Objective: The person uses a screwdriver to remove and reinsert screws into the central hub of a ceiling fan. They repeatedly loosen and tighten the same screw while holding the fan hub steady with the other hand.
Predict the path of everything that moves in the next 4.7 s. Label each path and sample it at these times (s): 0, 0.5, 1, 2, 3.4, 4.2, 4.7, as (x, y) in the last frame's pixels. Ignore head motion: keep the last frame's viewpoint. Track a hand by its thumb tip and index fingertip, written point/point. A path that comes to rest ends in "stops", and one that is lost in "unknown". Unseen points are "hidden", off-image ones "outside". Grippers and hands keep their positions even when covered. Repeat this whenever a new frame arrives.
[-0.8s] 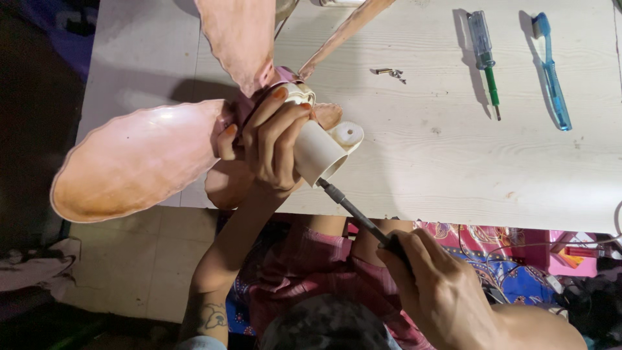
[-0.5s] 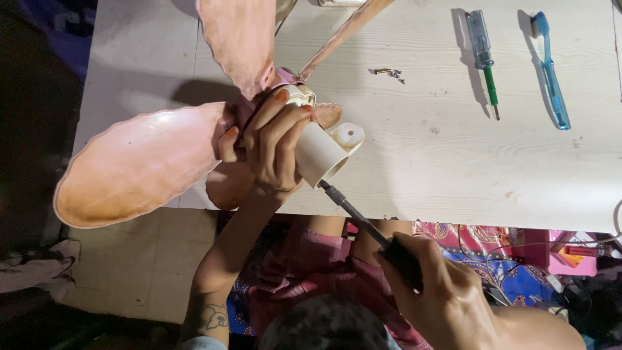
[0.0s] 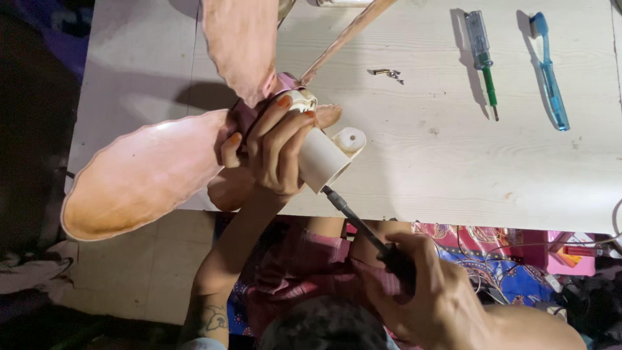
small fan with pink blades and white hub: (269, 118) (266, 119) (264, 122) (262, 124) (257, 126) (252, 124) (252, 124)
black screwdriver: (371, 238) (371, 237) (373, 230) (365, 234) (361, 232) (358, 228) (359, 224)
left hand: (321, 129)/(308, 116) (317, 129)/(304, 120) (313, 134)/(299, 122) (315, 137)/(300, 128) (312, 137)/(296, 127) (311, 134)/(291, 124) (314, 137)/(288, 125)
right hand: (373, 270)/(395, 233) (390, 267)/(389, 270) (391, 255)/(396, 223) (380, 246)/(364, 256) (371, 253)/(378, 268) (365, 261)/(371, 245) (375, 249)/(373, 237)

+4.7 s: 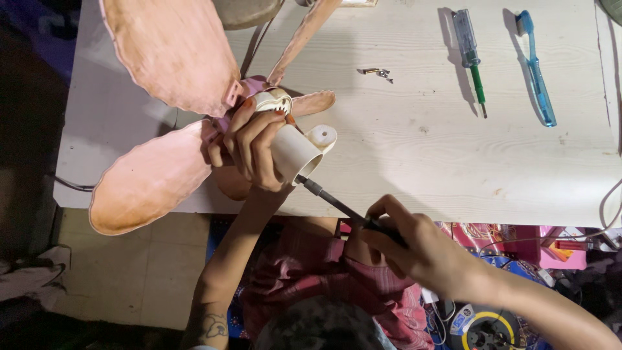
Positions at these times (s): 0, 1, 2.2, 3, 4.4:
left hand: (306, 129)/(280, 117) (299, 142)/(276, 118) (309, 141)/(280, 123) (310, 150)/(279, 123) (305, 151)/(274, 124)
right hand: (370, 238)/(367, 227) (370, 238)/(382, 220) (361, 245)/(379, 220) (359, 244)/(372, 217) (362, 236)/(377, 210)

